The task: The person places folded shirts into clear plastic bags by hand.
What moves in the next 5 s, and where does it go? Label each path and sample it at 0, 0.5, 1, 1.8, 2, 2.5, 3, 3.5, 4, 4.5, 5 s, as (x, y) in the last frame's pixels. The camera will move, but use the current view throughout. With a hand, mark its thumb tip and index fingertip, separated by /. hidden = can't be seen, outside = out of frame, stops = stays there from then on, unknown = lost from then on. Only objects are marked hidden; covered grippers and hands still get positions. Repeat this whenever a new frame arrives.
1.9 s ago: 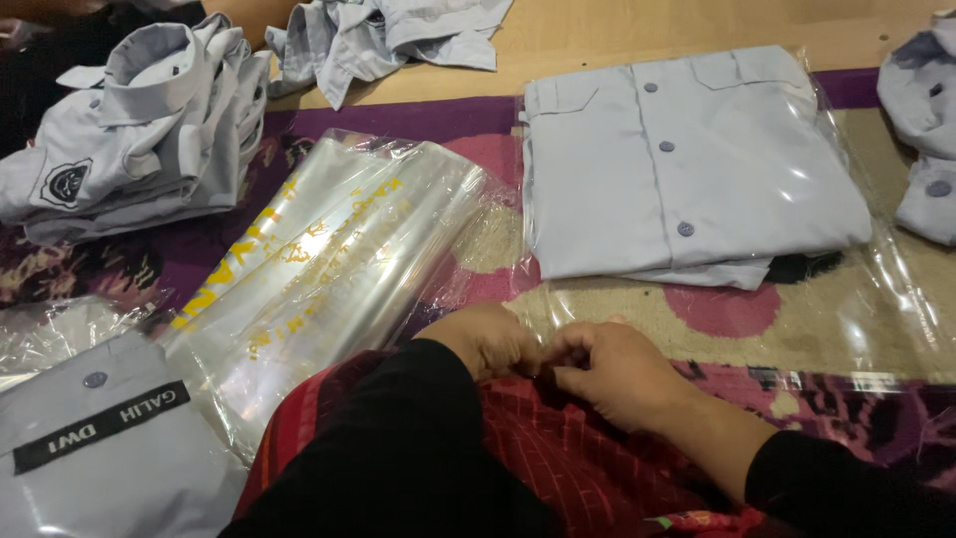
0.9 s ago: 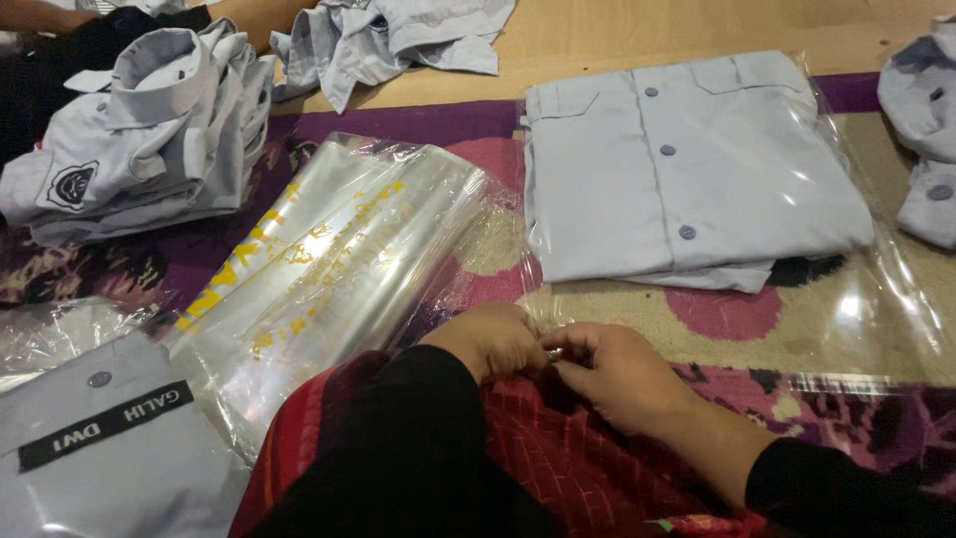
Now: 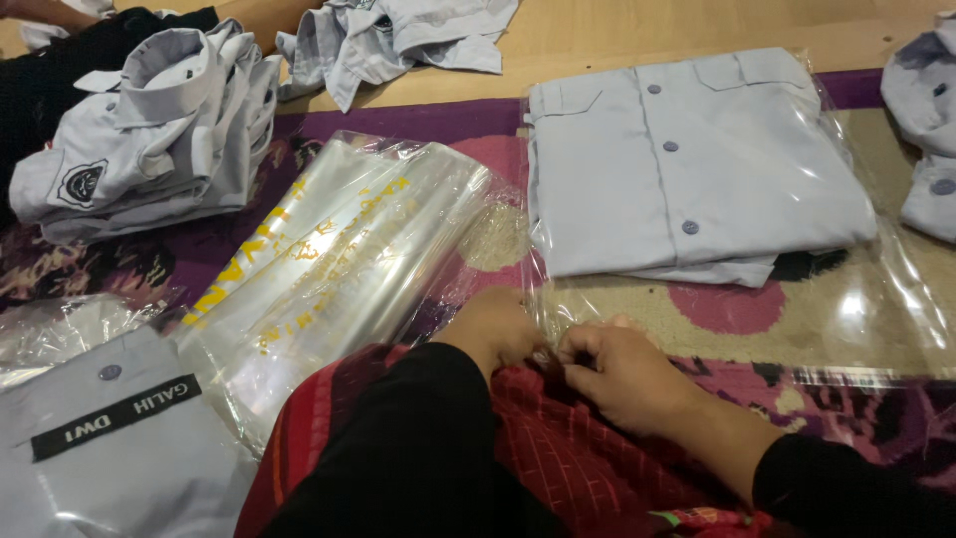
left hand: (545, 347)/(537, 332) (545, 347)/(540, 335) (528, 332)/(539, 327) (533, 352)/(529, 358) (529, 341)/(525, 339) (538, 339)/(531, 339) (553, 356)/(546, 349) (552, 368)/(546, 344) (550, 358)/(533, 349) (514, 343)/(524, 351) (517, 346)/(521, 353)
right hand: (566, 372)/(561, 368) (561, 362)/(546, 358) (563, 363)/(553, 355) (573, 372)/(563, 368) (564, 365)/(566, 363) (564, 367)/(559, 352) (565, 359)/(544, 348) (564, 366)/(548, 353) (561, 382)/(551, 356) (581, 389)/(557, 385) (623, 338)/(647, 335)

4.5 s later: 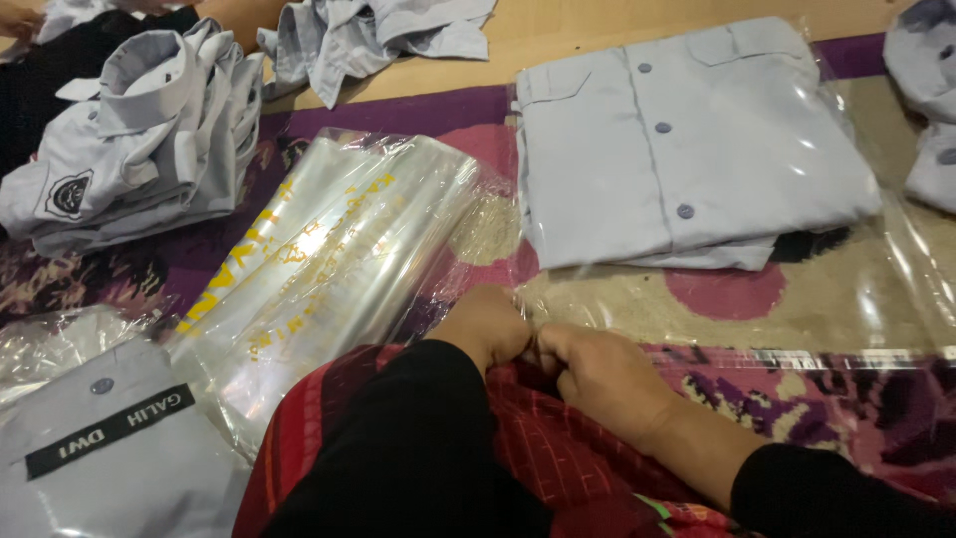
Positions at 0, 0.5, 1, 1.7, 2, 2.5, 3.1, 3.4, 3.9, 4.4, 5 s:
folded light blue shirt in clear plastic bag: (693, 164) (693, 162) (687, 166) (684, 169) (676, 169) (672, 167) (686, 168) (687, 164) (689, 169) (688, 178) (679, 179)
thin adhesive backing strip: hidden (593, 338) (681, 348) (760, 355) (801, 348) (868, 335) (952, 342) outside outside hidden hidden
left hand: (511, 335)/(522, 342) (514, 338)/(519, 345) (545, 332)/(512, 279) (655, 346)/(663, 345) (727, 344)/(717, 333) (804, 361)/(785, 340) (872, 380)/(856, 356) (891, 390)/(923, 322) (804, 363)/(794, 360) (494, 328)/(557, 278) (492, 316)/(555, 267)
right hand: (580, 380)/(555, 376) (620, 327)/(644, 323) (746, 356)/(720, 372) (819, 323)/(820, 349) (807, 353)/(807, 354) (879, 351)/(867, 357) outside outside outside outside (901, 295)/(868, 227)

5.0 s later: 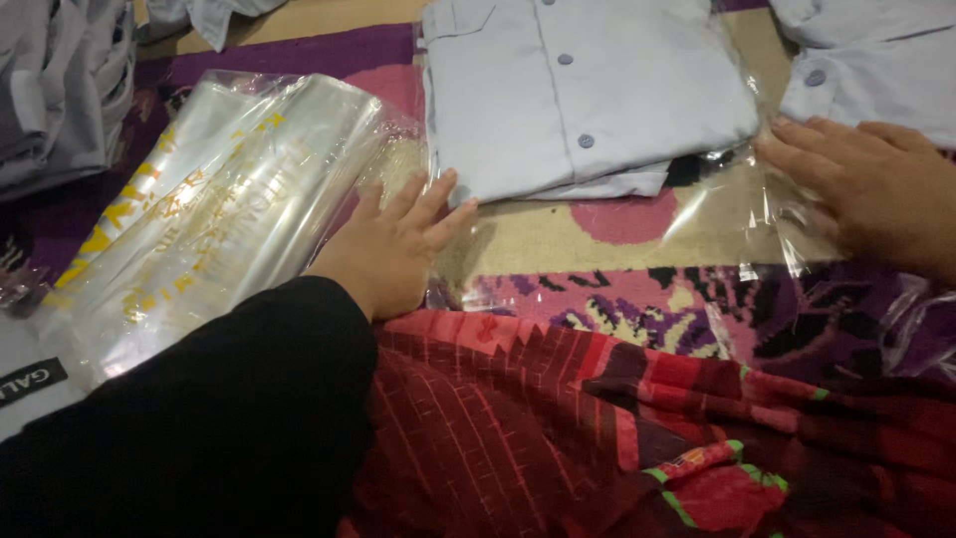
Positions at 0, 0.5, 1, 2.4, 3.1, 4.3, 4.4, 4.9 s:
thin adhesive backing strip: hidden hidden (861, 163) (825, 146) hidden hidden hidden hidden
left hand: (412, 256)/(473, 203) (426, 249)/(460, 227) (432, 234)/(436, 242) (422, 189)/(429, 210) (441, 166)/(415, 153) (631, 223)/(616, 145) (606, 227)/(598, 144) (607, 247)/(572, 164)
right hand: (785, 208)/(758, 147) (794, 209)/(761, 169) (794, 173)/(797, 174) (815, 147)/(800, 161) (818, 151)/(829, 165) (613, 199)/(612, 146) (584, 202)/(585, 150) (726, 158)/(748, 150)

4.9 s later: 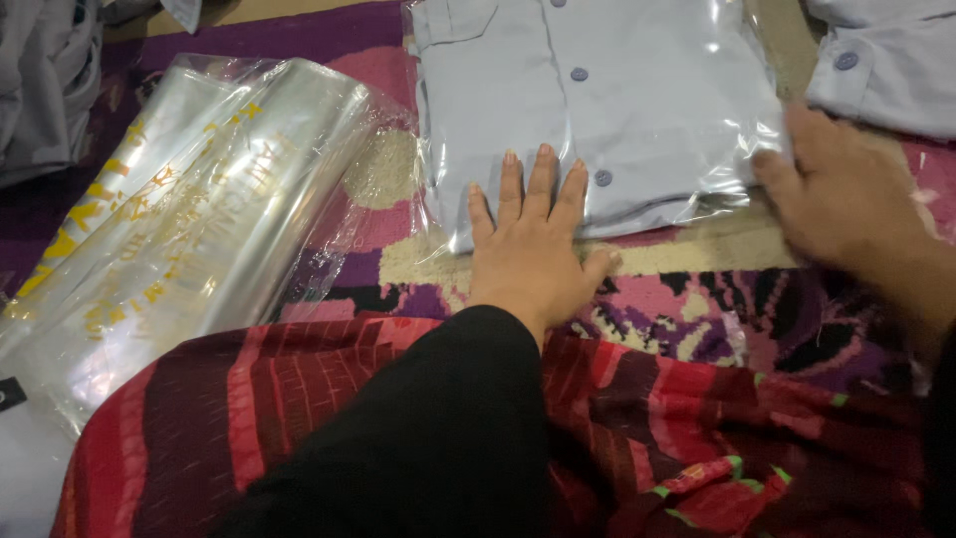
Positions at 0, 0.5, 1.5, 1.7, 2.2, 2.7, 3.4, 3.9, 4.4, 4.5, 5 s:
folded light blue shirt in clear plastic bag: (595, 108) (594, 115) (602, 114) (599, 112) (601, 111) (615, 108) (594, 144) (597, 151) (597, 148) (600, 144) (613, 165)
left hand: (616, 252)/(578, 163) (644, 228)/(598, 189) (674, 219)/(641, 156) (661, 214)/(612, 142) (702, 272)/(692, 177) (718, 201)/(722, 132) (428, 191)/(443, 194) (408, 228)/(414, 216) (408, 250)/(389, 223) (403, 257)/(388, 227) (408, 300)/(399, 289)
right hand: (744, 156)/(766, 146) (787, 177)/(799, 175) (805, 194)/(830, 163) (835, 190)/(828, 171) (787, 176)/(801, 194) (873, 106)/(815, 138) (803, 199)/(798, 208) (774, 238)/(776, 236) (779, 245)/(787, 244) (786, 249)/(792, 245) (818, 223)/(817, 261)

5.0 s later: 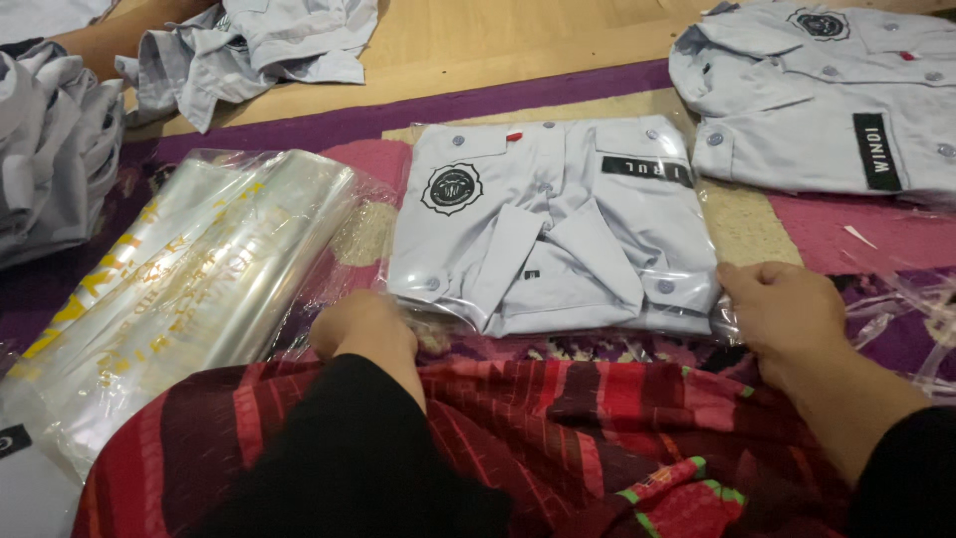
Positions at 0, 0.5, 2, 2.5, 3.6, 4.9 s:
folded light blue shirt in clear plastic bag: (553, 226) (565, 234) (563, 250) (571, 251) (578, 267) hidden
left hand: (386, 347)/(377, 340) (409, 280)/(400, 300) (416, 271)/(406, 302) (405, 239)/(419, 259) (420, 283)/(412, 242) outside
right hand: (719, 264)/(726, 296) (695, 273)/(728, 294) (716, 270)/(720, 302) (733, 258)/(746, 280) (705, 294)/(708, 270) (66, 354)/(12, 272)

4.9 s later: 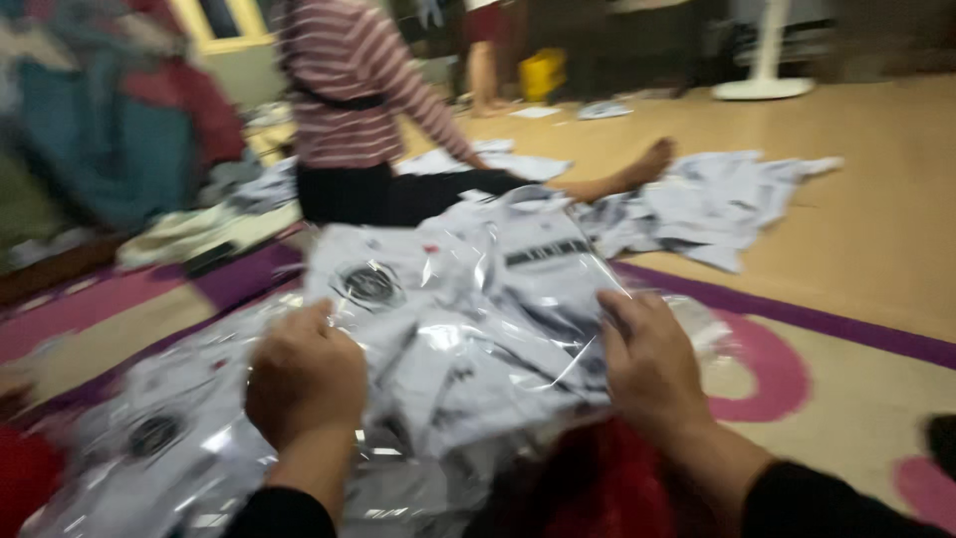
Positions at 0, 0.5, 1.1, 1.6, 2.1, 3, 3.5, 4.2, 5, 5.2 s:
folded light blue shirt in clear plastic bag: (463, 314) (294, 362) (445, 326) (445, 326) (445, 326) hidden hidden hidden hidden hidden
empty clear plastic bag: hidden hidden hidden hidden (619, 335) (870, 454) (833, 409) (886, 462) (876, 432) (858, 440)
left hand: (332, 336)/(338, 302) (440, 395)/(401, 358) (581, 373)/(572, 355) (554, 369)/(555, 377) (585, 317)/(574, 322) (804, 404)/(760, 419) (742, 374)/(754, 397) (728, 409)/(740, 415) (735, 405)/(738, 398) (758, 395)/(751, 398)
right hand: (607, 332)/(606, 292) (601, 361)/(600, 346) (664, 383)/(664, 381) (670, 385)/(670, 390) (673, 380)/(673, 385) outside outside/(935, 447) outside outside outside

